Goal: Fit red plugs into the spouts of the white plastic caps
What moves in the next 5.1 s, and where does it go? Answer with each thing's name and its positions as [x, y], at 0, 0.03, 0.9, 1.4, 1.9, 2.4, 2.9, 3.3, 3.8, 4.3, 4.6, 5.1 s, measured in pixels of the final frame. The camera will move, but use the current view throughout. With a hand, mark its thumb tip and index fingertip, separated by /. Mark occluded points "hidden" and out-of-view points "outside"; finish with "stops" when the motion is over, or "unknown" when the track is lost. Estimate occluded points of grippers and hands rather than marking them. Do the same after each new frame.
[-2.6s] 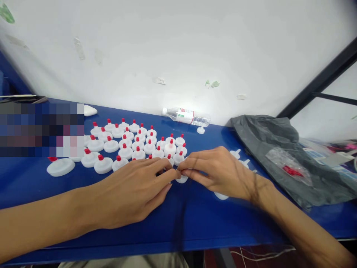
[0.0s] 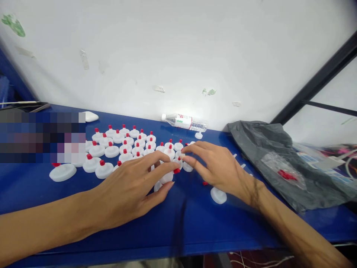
right hand: [184, 158]/[182, 154] [182, 161]/[180, 154] [184, 164]/[182, 160] [187, 165]/[190, 165] [187, 172]/[182, 170] [183, 176]/[180, 171] [195, 199]/[190, 188] [188, 180]/[194, 181] [198, 156]/[196, 154] [199, 154]/[196, 148] [194, 156]/[187, 144] [194, 155]/[188, 145]

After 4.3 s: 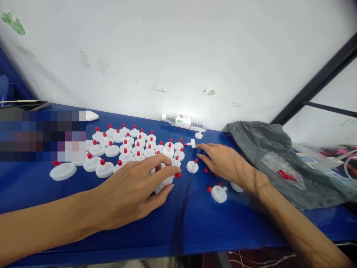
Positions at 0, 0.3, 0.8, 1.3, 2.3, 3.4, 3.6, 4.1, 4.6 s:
white spouted cap with red plug: [192, 167] [192, 167] [192, 167] [191, 167] [189, 173] stops
right hand: [199, 154]/[196, 148] [194, 155]/[187, 143] [194, 155]/[189, 144] [190, 158]/[178, 150] [183, 162]/[180, 159] [201, 167]/[202, 169] [199, 164]/[200, 166] [187, 160]/[185, 159] [181, 171]/[181, 169]

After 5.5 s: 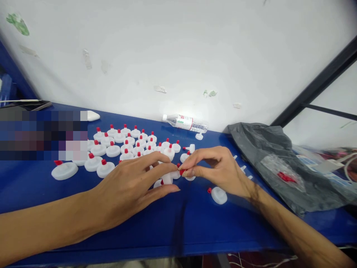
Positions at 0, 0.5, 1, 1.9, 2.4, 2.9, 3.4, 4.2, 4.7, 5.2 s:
white spouted cap with red plug: [167, 179] [168, 179] [168, 181] [167, 180] [173, 201] [172, 206] hidden hidden [162, 191] [162, 191]
white spouted plastic cap: [217, 161] [217, 161] [217, 161] [217, 161] [217, 161] [217, 161] [217, 161] [218, 160] [187, 146] [173, 170]
left hand: [175, 186]/[177, 169] [174, 189]/[177, 170] [173, 188]/[177, 173] [173, 183]/[176, 170] [174, 200]/[183, 198] [172, 200]/[174, 203] [169, 191]/[175, 194] [170, 194]/[176, 196] [165, 177]/[179, 154] [174, 188]/[183, 165]
right hand: [182, 175]/[181, 172] [185, 179]/[187, 173] [183, 182]/[185, 177] [183, 171]/[181, 170] [192, 146]/[191, 148] [202, 142]/[199, 139] [220, 149]/[223, 151] [219, 156]/[219, 158] [196, 147]/[192, 148] [178, 183]/[172, 182]

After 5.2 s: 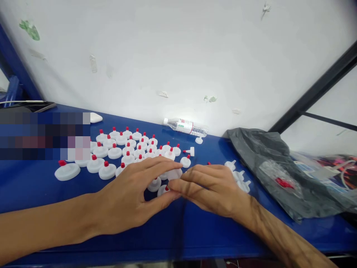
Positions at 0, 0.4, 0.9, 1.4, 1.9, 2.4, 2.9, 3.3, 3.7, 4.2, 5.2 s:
white spouted plastic cap: [174, 173] [173, 175] [168, 180] [173, 176] [177, 173] [213, 149] [212, 156] [212, 156] [212, 156] [212, 156] hidden
white spouted plastic cap: [230, 166] [230, 166] [230, 166] [230, 166] [230, 166] [230, 166] [230, 166] [226, 167] [226, 164] [215, 156] [170, 183]
left hand: [175, 191]/[184, 168] [173, 188]/[184, 171] [164, 192]/[179, 182] [161, 193]/[180, 183] [166, 193]/[184, 163] [162, 190]/[186, 175] [162, 187]/[185, 177] [163, 189]/[183, 180] [162, 187]/[183, 182] [162, 189]/[183, 182] [167, 184]/[185, 174]
right hand: [179, 186]/[173, 185] [178, 187]/[172, 188] [176, 192]/[169, 195] [174, 198]/[168, 202] [189, 179]/[180, 182] [211, 144]/[213, 146] [220, 145]/[226, 150] [223, 166]/[229, 164] [224, 166]/[228, 162] [216, 147]/[220, 147] [200, 155]/[196, 159]

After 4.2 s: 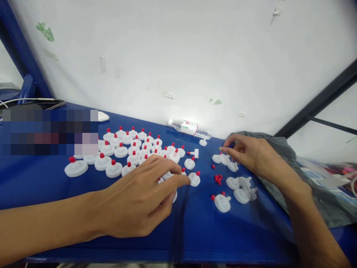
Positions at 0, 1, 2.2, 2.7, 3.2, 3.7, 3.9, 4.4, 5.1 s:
white spouted plastic cap: [225, 159] [183, 183] [183, 187] [182, 188] [183, 188] [182, 188] [183, 188] [183, 190] [183, 191]
small red plug: [214, 167] hidden [211, 167] [210, 159] [195, 162] [193, 162] [192, 167] [189, 171] [188, 173]
left hand: [169, 189]/[191, 183] [175, 184]/[193, 175] [175, 190]/[191, 181] [174, 189]/[191, 180] [175, 189]/[191, 180] [174, 190]/[191, 180] [175, 190]/[192, 179] [175, 191]/[192, 182] [175, 194]/[192, 184]
right hand: [222, 149]/[225, 150] [208, 157]/[203, 160] [214, 166]/[212, 169] [214, 159]/[211, 160] [198, 165]/[196, 164] [195, 164]/[192, 163] [195, 167]/[192, 168] [193, 173]/[190, 174] [193, 175]/[188, 177]

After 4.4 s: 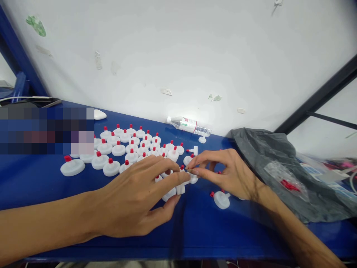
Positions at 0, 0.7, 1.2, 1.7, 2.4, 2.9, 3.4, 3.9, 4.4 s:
white spouted plastic cap: [180, 188] [180, 190] [180, 190] [181, 190] [181, 190] [180, 186] [178, 186] [177, 180] [177, 181]
left hand: [173, 190]/[190, 180] [172, 193]/[190, 182] [172, 192]/[190, 182] [172, 192]/[190, 181] [173, 191]/[191, 181] [173, 188]/[190, 179] [172, 187]/[190, 178] [172, 183]/[186, 173] [172, 185]/[187, 174]
right hand: [192, 171]/[188, 171] [191, 173]/[187, 174] [190, 175]/[186, 176] [190, 177]/[186, 179] [189, 175]/[186, 176] [191, 172]/[187, 172] [190, 174]/[186, 174] stops

